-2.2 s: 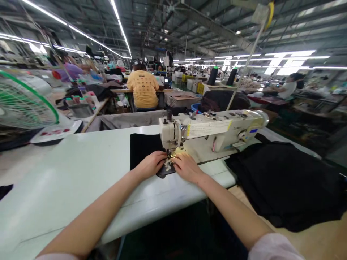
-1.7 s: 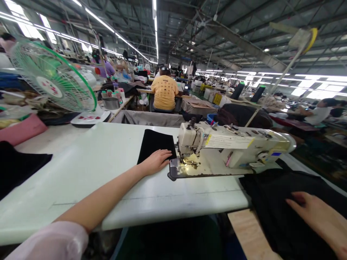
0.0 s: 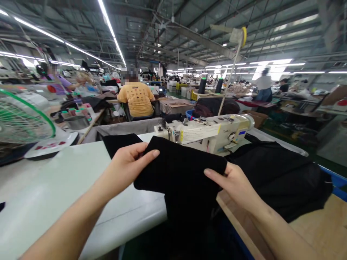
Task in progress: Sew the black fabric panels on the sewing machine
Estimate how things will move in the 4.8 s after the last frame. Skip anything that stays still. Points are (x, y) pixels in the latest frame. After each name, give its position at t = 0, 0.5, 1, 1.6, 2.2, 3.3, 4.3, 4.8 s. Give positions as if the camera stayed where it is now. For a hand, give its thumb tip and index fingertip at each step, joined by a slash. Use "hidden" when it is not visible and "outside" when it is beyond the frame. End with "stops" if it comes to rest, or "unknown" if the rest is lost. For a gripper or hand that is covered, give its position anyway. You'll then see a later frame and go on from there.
black fabric panel: (184, 181) hidden (151, 208) (152, 198) (146, 193) (161, 180) (141, 197) (148, 216)
right hand: (204, 171)/(200, 164) (226, 153)/(221, 147) (192, 208)/(189, 211) (176, 179)/(179, 178) (189, 167)/(189, 165) (192, 164)/(193, 163) (177, 207)/(177, 200) (184, 211)/(179, 218)

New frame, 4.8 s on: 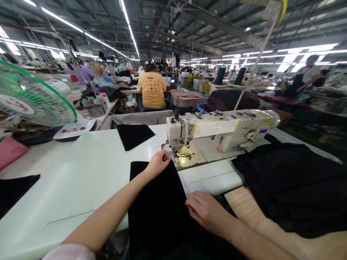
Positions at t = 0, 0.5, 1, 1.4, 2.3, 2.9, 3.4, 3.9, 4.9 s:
black fabric panel: (157, 206) (158, 185) (159, 173) (157, 156) (145, 141) (148, 142) (140, 142) (141, 139) (138, 142)
black fabric panel: (293, 186) (293, 186) (293, 186) (293, 186) (290, 182) (298, 180) (285, 190) (277, 184) (219, 204)
left hand: (168, 161)/(167, 161) (172, 154)/(172, 151) (176, 204)/(187, 198) (174, 176)/(180, 173) (163, 153)/(165, 147) (172, 175)/(181, 168) (163, 147)/(163, 150) (164, 142)/(160, 138) (187, 151)/(181, 160)
right hand: (192, 205)/(187, 211) (191, 198)/(185, 201) (192, 198)/(182, 194) (184, 175)/(177, 174) (268, 169)/(271, 169) (293, 165)/(292, 168) (257, 209)/(265, 215) (245, 209)/(254, 217) (261, 192)/(224, 168)

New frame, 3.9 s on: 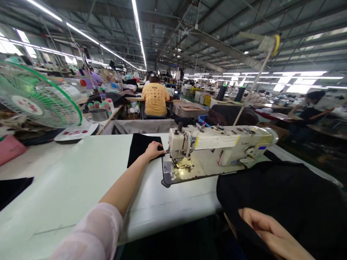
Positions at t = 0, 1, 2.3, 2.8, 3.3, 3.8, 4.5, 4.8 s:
black fabric panel: (279, 206) (225, 224) (166, 211) (162, 193) (164, 205) (172, 203) (177, 198) (181, 192)
left hand: (165, 151)/(161, 148) (192, 165)/(185, 173) unknown
right hand: (248, 232)/(257, 242) (264, 214)/(227, 185) (197, 210)/(197, 211) (181, 176)/(182, 177) (197, 185)/(198, 177) (210, 183)/(210, 178) (214, 183)/(214, 179) (214, 182)/(215, 181)

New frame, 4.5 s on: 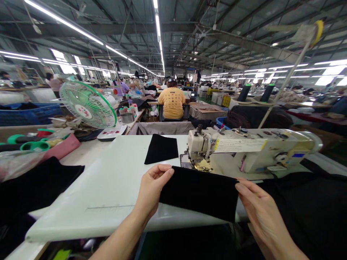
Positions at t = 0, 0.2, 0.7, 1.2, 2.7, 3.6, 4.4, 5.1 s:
black fabric panel: (199, 193) (195, 188) (191, 192) (171, 200) (175, 184) (173, 154) (166, 180) (168, 176)
left hand: (174, 170)/(170, 172) (175, 172)/(164, 171) (168, 180)/(156, 178) (175, 153)/(172, 152) (194, 215)/(204, 214) (190, 167)/(194, 167) (184, 167)/(188, 166) (182, 153)/(182, 154)
right hand: (235, 184)/(235, 181) (236, 183)/(236, 183) (239, 180)/(237, 181) (215, 216)/(217, 216) (210, 216)/(201, 212) (200, 174)/(195, 170) (194, 195)/(188, 188) (190, 193)/(186, 190)

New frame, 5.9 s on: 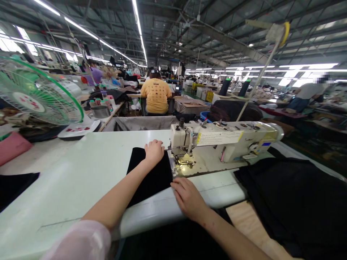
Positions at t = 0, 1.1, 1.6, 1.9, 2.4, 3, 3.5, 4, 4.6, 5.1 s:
small metal bobbin case: hidden hidden hidden hidden (191, 233) (191, 208) (196, 201) (200, 215) (201, 221) (194, 216)
right hand: (175, 191)/(168, 185) (194, 194)/(190, 180) (195, 194)/(190, 180) (195, 194)/(192, 180) (198, 191)/(196, 193) (193, 222)/(190, 203) (199, 211)/(195, 194) (202, 211)/(201, 212) (215, 184)/(213, 190) (206, 193)/(203, 191)

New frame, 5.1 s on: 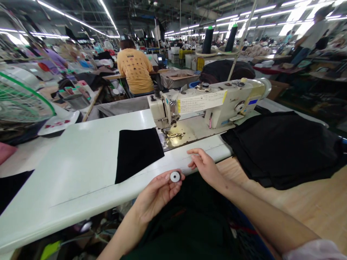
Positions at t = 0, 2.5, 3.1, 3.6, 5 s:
black fabric panel: (138, 152) (138, 152) (138, 152) (138, 152) (147, 169)
right hand: (188, 158)/(187, 157) (188, 150)/(186, 144) (187, 151)/(185, 146) (189, 152)/(188, 149) (173, 174)/(170, 177)

